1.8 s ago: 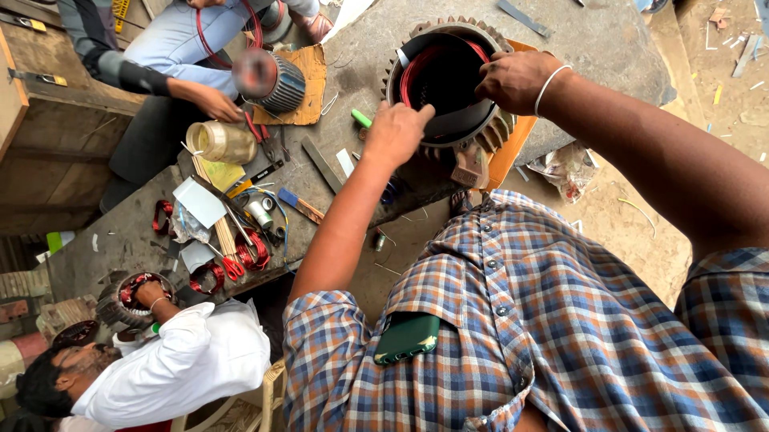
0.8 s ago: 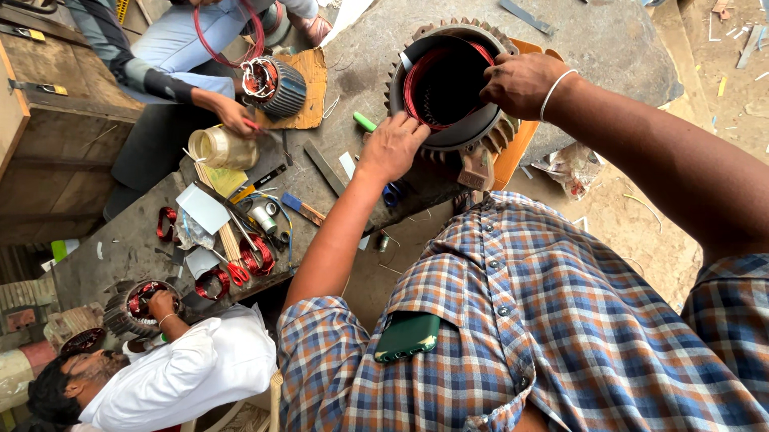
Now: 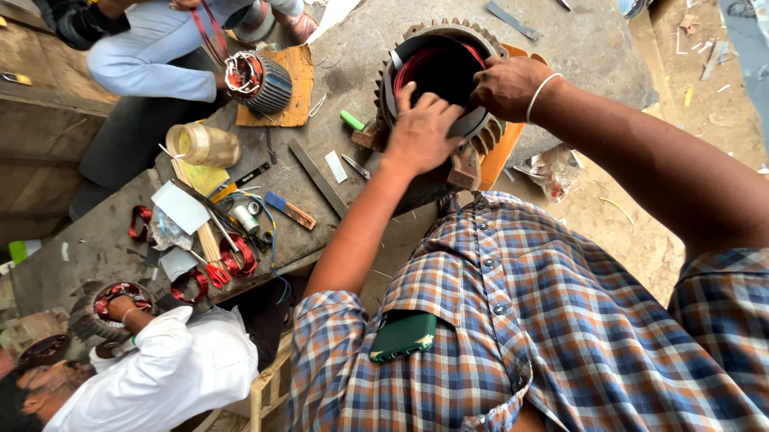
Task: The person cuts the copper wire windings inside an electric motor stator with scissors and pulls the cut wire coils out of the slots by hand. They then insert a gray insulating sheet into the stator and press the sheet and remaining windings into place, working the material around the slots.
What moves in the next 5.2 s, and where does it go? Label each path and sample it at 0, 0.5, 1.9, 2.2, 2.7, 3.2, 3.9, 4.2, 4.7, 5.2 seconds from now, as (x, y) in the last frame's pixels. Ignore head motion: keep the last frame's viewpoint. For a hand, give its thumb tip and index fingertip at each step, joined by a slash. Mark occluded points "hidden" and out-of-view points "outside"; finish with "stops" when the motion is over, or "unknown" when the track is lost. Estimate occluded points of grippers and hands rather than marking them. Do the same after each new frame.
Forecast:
dark gray insulating strip: (415, 130) (394, 140) (423, 149) stops
long white insulating sheet: hidden (466, 57) hidden hidden (458, 41) (485, 39) (482, 37) (480, 36) (478, 35) (454, 39)
left hand: (458, 141)/(455, 113) (479, 129)/(466, 120) (497, 49)/(510, 54) (480, 46)/(493, 51) (441, 47)/(444, 52) (457, 50)/(468, 47) (524, 72)/(523, 77) (525, 65)/(527, 72) (462, 46)/(463, 50) (440, 46)/(442, 53)
right hand: (478, 99)/(479, 103) (479, 100)/(477, 104) (508, 80)/(511, 68) (506, 64)/(499, 61) (468, 55)/(467, 60) (511, 82)/(508, 77) (523, 108)/(534, 109) (516, 99)/(530, 102) (477, 51)/(467, 53) (450, 51)/(456, 53)

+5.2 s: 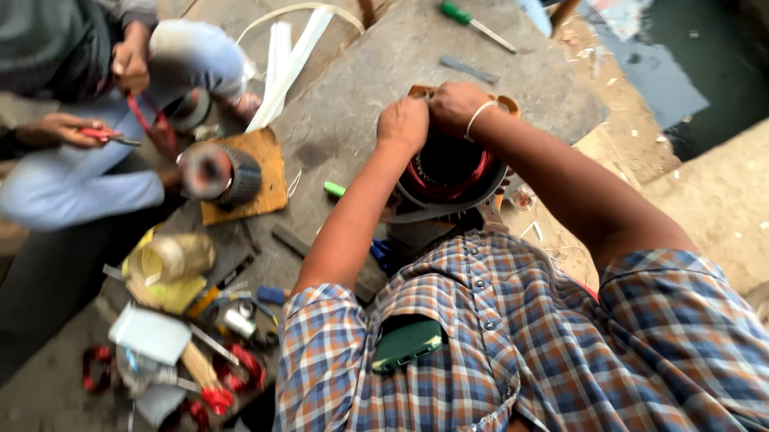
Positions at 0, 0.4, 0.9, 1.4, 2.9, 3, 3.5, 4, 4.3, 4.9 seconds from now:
long white insulating sheet: (432, 104) (416, 111) (408, 108) (418, 109) (434, 110) (435, 109) (430, 114) (432, 105) (493, 125) (453, 105)
left hand: (414, 109)/(414, 114) (403, 97)/(403, 102) (402, 108)/(398, 106) (393, 132)/(396, 106) (506, 112)/(509, 116) (508, 111)/(511, 116) (496, 115)/(495, 121) (509, 110)/(515, 115) (491, 107)/(493, 111) (428, 99)/(430, 104)
right hand: (432, 115)/(435, 115) (421, 102)/(417, 98) (424, 113)/(427, 112) (445, 109)/(443, 111) (506, 133)/(511, 136) (505, 133)/(512, 134) (504, 140)/(508, 139) (502, 138)/(504, 135) (508, 160)/(512, 150) (467, 114)/(464, 103)

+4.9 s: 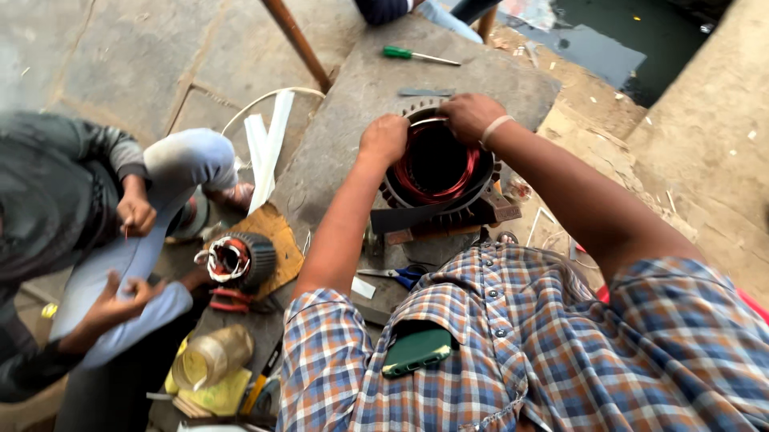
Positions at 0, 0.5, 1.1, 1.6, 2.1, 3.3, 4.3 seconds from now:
long white insulating sheet: (427, 121) (407, 123) (411, 114) (414, 106) (482, 115) (337, 248) (339, 247)
blue-handled scissors: (399, 275) (399, 275) (399, 275) (399, 275) (399, 275) (399, 275) (477, 175)
left hand: (403, 125)/(406, 128) (403, 122)/(397, 125) (384, 126)/(385, 131) (384, 142)/(346, 109) (478, 149)/(426, 124) (361, 256)/(359, 243) (439, 213)/(442, 188)
right hand: (442, 123)/(436, 116) (416, 123)/(414, 126) (398, 128)/(398, 128) (444, 117)/(441, 103) (510, 91)/(509, 82) (635, 166)/(631, 154) (515, 187)/(499, 165)

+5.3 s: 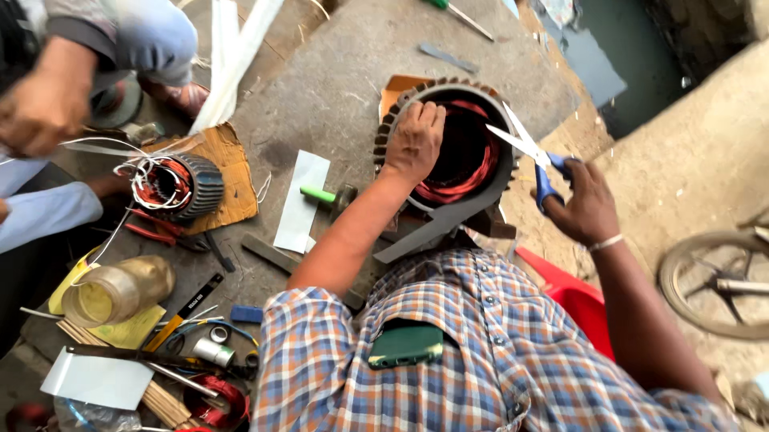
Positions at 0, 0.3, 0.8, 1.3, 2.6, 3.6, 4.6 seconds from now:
blue-handled scissors: (541, 158) (528, 146) (527, 131) (518, 120) (496, 92) (472, 89) (588, 200)
left hand: (436, 127)/(438, 106) (438, 129)/(437, 107) (435, 127)/(438, 100) (436, 127)/(441, 99) (416, 122)/(412, 99) (415, 118)/(413, 103) (392, 303)/(383, 295)
right hand: (536, 192)/(562, 164) (537, 179)/(549, 153) (542, 163)/(550, 140) (540, 147)/(539, 127) (515, 102)/(523, 83) (486, 95)/(494, 73) (584, 215)/(585, 214)

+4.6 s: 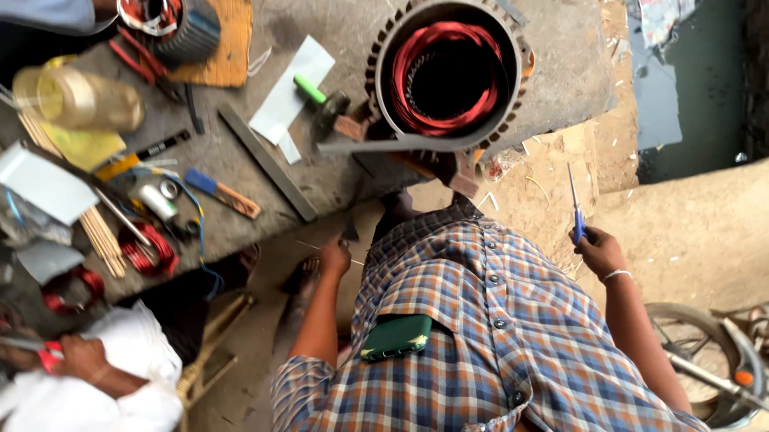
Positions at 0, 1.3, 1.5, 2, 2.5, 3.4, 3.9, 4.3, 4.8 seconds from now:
blue-handled scissors: (578, 216) outside outside outside outside (441, 0) outside outside outside
small gray insulation scrap: (350, 229) (408, 204) stops
left hand: (346, 234)/(342, 224) (505, 90)/(489, 84) (504, 48)/(475, 46) (498, 30)/(472, 42) (513, 38)/(466, 49) (518, 64)/(481, 66) (513, 76)/(490, 76) (506, 83)/(487, 77) (498, 88)/(486, 79)
right hand: (564, 225)/(566, 226) outside outside outside outside outside outside outside outside

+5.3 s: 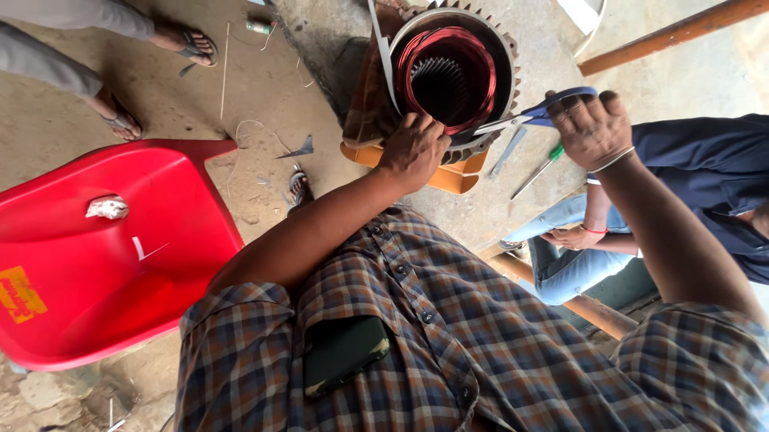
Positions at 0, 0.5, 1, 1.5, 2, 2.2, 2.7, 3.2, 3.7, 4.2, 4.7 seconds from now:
blue-handled scissors: (519, 119) (515, 122) (515, 136) (516, 142) (504, 146) (502, 148) (534, 178) (513, 183) (496, 167) (469, 164) (466, 164)
left hand: (439, 150)/(438, 145) (427, 149)/(431, 140) (429, 149)/(430, 147) (431, 151)/(427, 152) (427, 161)/(422, 154) (420, 155)/(428, 150) (422, 162)/(426, 158) (415, 159)/(428, 151) (418, 159)/(419, 161) (415, 162)/(408, 168) (415, 158)/(411, 159)
right hand: (562, 116)/(547, 96) (560, 123)/(548, 103) (556, 138)/(546, 117) (557, 147)/(548, 123) (534, 175)/(529, 127) (535, 169)/(525, 135) (564, 205)/(570, 204) (543, 197)/(564, 190) (512, 181)/(532, 189) (469, 182)/(503, 197) (469, 180)/(504, 198)

